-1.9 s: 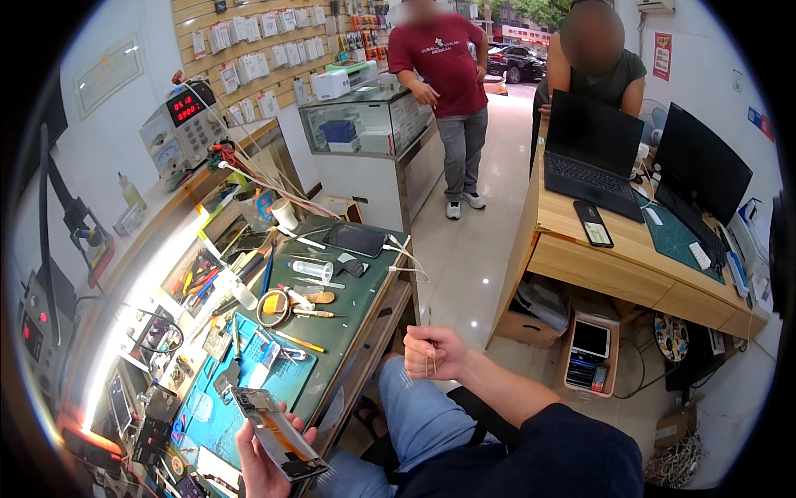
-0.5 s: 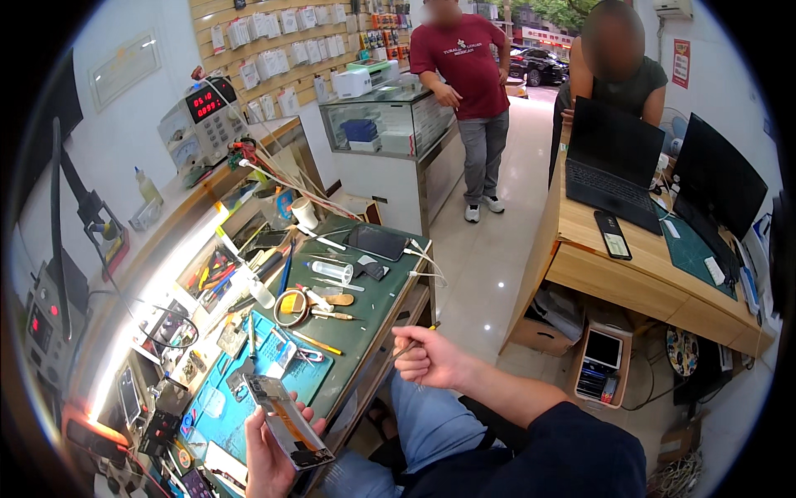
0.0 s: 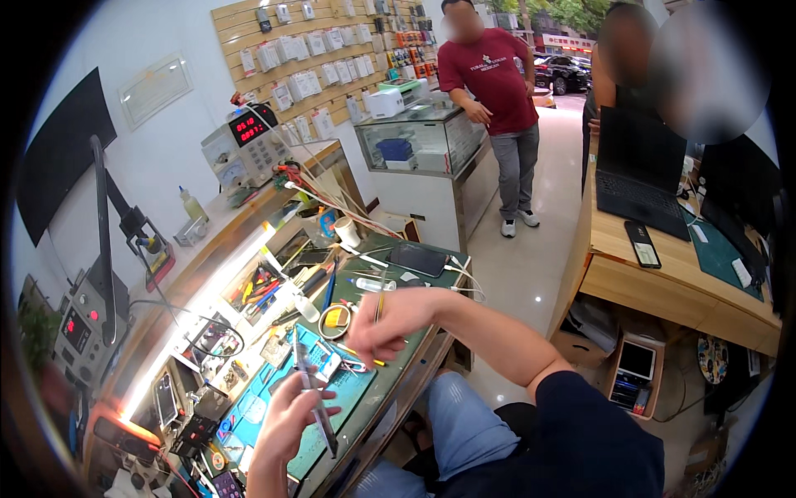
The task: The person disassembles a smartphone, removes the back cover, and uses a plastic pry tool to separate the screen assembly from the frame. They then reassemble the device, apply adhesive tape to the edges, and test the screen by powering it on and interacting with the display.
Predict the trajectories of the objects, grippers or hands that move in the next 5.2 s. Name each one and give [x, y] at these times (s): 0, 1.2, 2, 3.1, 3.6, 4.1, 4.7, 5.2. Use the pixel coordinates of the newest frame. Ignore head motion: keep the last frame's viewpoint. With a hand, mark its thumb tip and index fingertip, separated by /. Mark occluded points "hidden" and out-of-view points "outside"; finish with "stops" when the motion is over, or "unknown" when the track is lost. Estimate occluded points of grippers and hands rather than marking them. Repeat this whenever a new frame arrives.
opened smartphone frame: [315, 396] [328, 430] [329, 429] [328, 428] [325, 428] [321, 420] [319, 432] [321, 426]
metal tweezers with yellow band: [379, 311] [396, 415] [396, 420] [390, 431] [385, 436] [385, 409] [349, 407] [352, 398]
thin adhesive strip: hidden hidden hidden hidden hidden hidden [333, 441] [312, 461]
left hand: [319, 394]/[328, 381] [338, 453]/[318, 411] [340, 453]/[318, 412] [343, 451]/[318, 409] [348, 446]/[332, 416] [341, 432]/[335, 428] [326, 447]/[320, 446] [288, 455]/[289, 454]
right hand: [337, 309]/[358, 335] [382, 418]/[370, 414] [384, 426]/[372, 420] [375, 435]/[364, 429] [370, 441]/[358, 434] [365, 427]/[352, 405] [353, 434]/[315, 406] [355, 424]/[319, 398]

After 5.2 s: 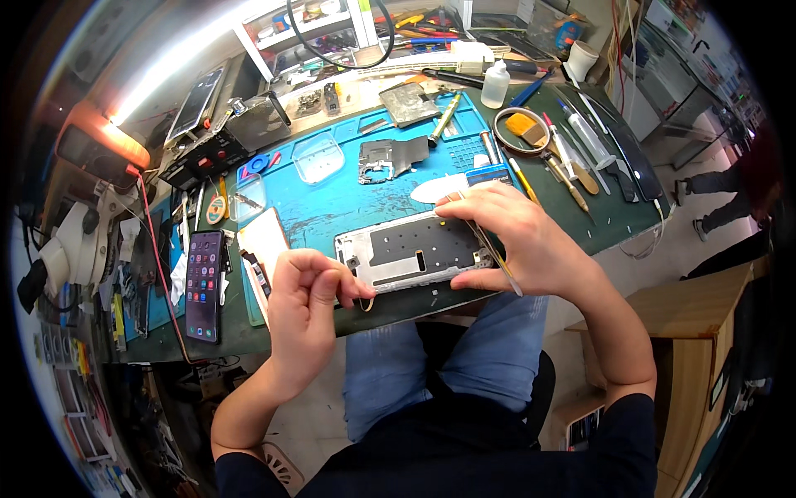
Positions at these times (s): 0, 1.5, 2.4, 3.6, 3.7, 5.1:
metal tweezers with yellow band: [493, 249] [496, 257] [474, 374] hidden hidden [559, 308]
thin adhesive strip: [363, 300] [333, 309] [450, 354] hidden hidden hidden
left hand: [332, 268]/[334, 267] [324, 316]/[325, 308] [443, 352]/[473, 353] [437, 401]/[448, 374] [439, 402]/[450, 375] [426, 313]/[430, 241]
right hand: [460, 282]/[447, 212] [462, 292]/[457, 222] [467, 377]/[450, 359] [547, 289]/[551, 285] [548, 290]/[552, 285] [528, 305]/[531, 285]

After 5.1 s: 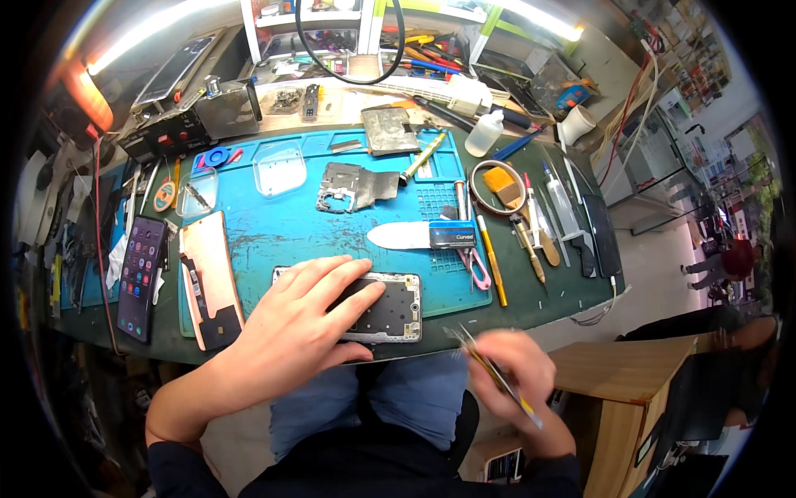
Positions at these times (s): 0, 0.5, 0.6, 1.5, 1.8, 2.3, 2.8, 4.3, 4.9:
opened smartphone frame: [367, 306] [371, 312] [372, 312] [372, 309] [379, 312] [372, 312] [357, 309] [342, 307] [347, 301]
metal tweezers with yellow band: [499, 376] [467, 333] [466, 334] [454, 339] [454, 336] [479, 318] [421, 324] [412, 321] [363, 355]
thin adhesive strip: hidden hidden hidden hidden hidden [401, 274] [362, 275] [185, 267] [231, 369]
left hand: [362, 359]/[379, 288] [362, 361]/[379, 294] [362, 362]/[379, 294] [364, 363]/[379, 294] [367, 332]/[379, 286] [386, 279]/[381, 271] [348, 266]/[345, 264] [163, 234]/[170, 247] [197, 329]/[210, 332]
right hand: [467, 366]/[475, 351] [430, 310]/[429, 296] [429, 312]/[429, 296] [424, 316]/[422, 298] [417, 317]/[416, 297] [426, 301]/[427, 277] [381, 349]/[394, 275] [382, 350]/[383, 282] [313, 357]/[287, 298]

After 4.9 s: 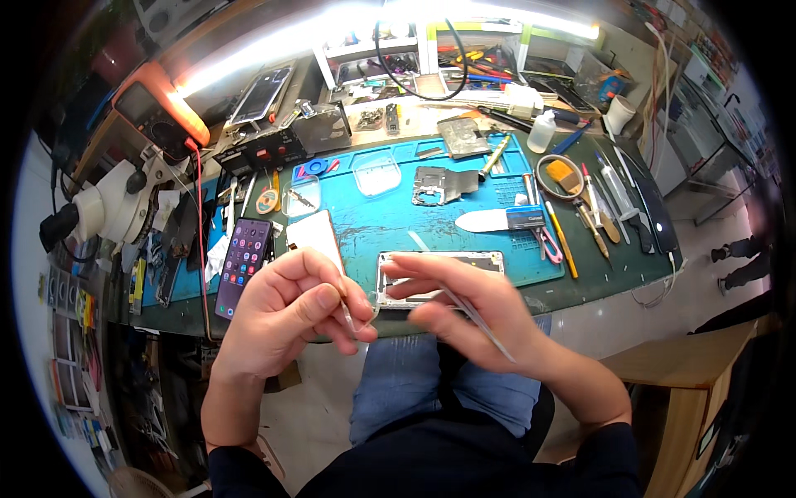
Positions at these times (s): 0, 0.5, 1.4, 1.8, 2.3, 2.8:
metal tweezers with yellow band: [463, 303] [457, 369] [526, 409] [547, 404] [544, 401] [548, 388]
thin adhesive strip: [352, 317] [418, 333] hidden hidden hidden hidden
left hand: [327, 282]/[335, 289] [409, 334]/[423, 318] [512, 381]/[516, 374] [520, 371]/[525, 371] [522, 375]/[520, 371] [515, 357]/[518, 355]
right hand: [421, 308]/[403, 259] [442, 362]/[432, 340] [520, 390]/[523, 380] [534, 383]/[535, 370] [529, 384]/[530, 373] [536, 371]/[538, 361]

